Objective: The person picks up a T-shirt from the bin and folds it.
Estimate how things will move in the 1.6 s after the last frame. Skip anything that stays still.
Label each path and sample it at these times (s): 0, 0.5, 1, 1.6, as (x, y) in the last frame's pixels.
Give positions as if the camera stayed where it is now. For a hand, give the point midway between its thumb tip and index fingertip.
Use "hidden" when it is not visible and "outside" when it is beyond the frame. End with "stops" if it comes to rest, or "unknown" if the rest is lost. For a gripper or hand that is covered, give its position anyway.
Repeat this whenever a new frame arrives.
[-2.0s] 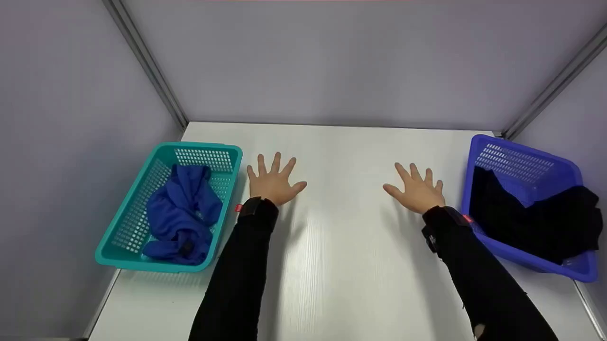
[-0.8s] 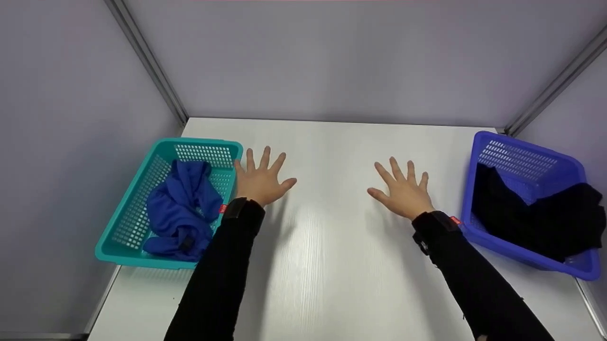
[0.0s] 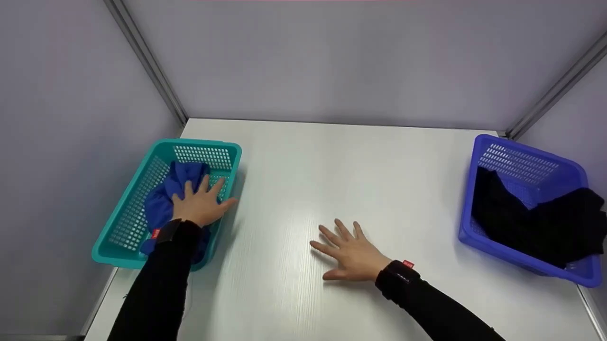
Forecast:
blue T-shirt: (175, 197) (187, 203) (190, 205) (205, 120)
left hand: (227, 189) (195, 224) (181, 213) (167, 76)
right hand: (316, 260) (317, 279) stops

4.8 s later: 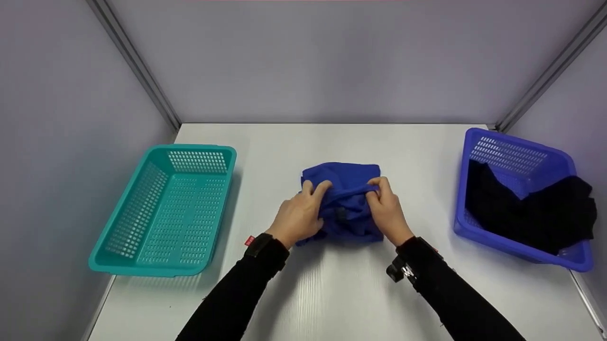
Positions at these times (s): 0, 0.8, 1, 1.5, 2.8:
blue T-shirt: (342, 201) (347, 207) (341, 207) (339, 213) hidden
left hand: (326, 202) (308, 182) (309, 178) (298, 174) unknown
right hand: (367, 189) (376, 190) (381, 192) (364, 200) unknown

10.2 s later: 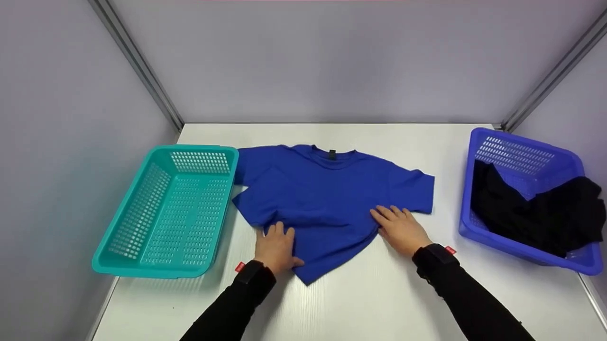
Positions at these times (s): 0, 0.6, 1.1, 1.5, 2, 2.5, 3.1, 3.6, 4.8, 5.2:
blue T-shirt: (325, 203) (323, 207) (331, 204) (351, 194) (345, 199) (341, 196) (342, 203) (343, 201) stops
left hand: (296, 249) (316, 241) (320, 245) (310, 225) (289, 231) (274, 221) (296, 215) (292, 211) (273, 231) (265, 223)
right hand: (374, 221) (346, 235) (371, 233) (396, 224) (393, 239) (396, 226) (392, 214) (393, 214) (404, 277) (422, 260)

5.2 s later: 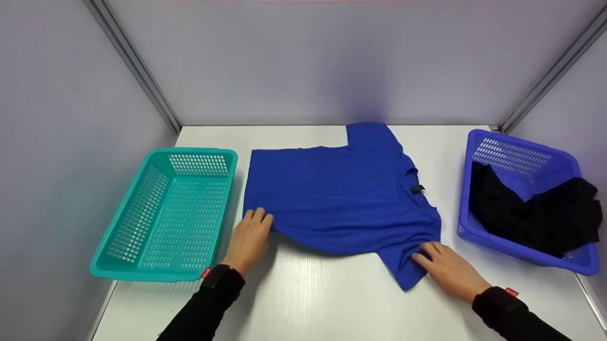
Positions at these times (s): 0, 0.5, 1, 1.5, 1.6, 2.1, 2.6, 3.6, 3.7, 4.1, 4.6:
left hand: (264, 226) (252, 226) (252, 223) (253, 232) (254, 237) (255, 225) (255, 215) (281, 228) stops
right hand: (421, 262) (435, 250) (445, 225) (463, 234) (461, 237) (447, 208) (431, 192) (393, 201) (389, 208) (387, 225) (390, 226)

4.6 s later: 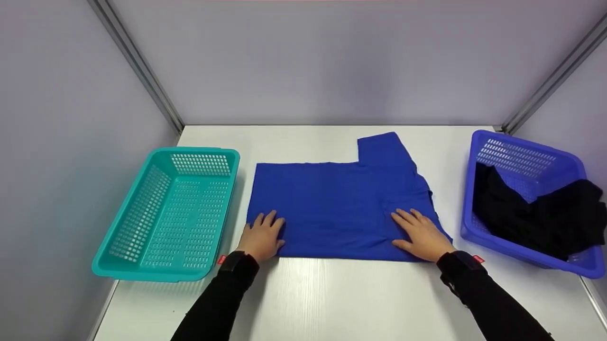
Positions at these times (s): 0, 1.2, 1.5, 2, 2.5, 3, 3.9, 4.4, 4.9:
blue T-shirt: (344, 208) (350, 240) (354, 246) (357, 250) (359, 246) (360, 239) (347, 233) (355, 224) (354, 228)
left hand: (282, 230) (280, 233) (277, 236) (276, 241) (275, 238) (275, 231) (270, 209) (263, 195) (262, 204)
right hand: (393, 227) (401, 232) (405, 220) (415, 220) (412, 200) (394, 192) (406, 211) (432, 160) (432, 187)

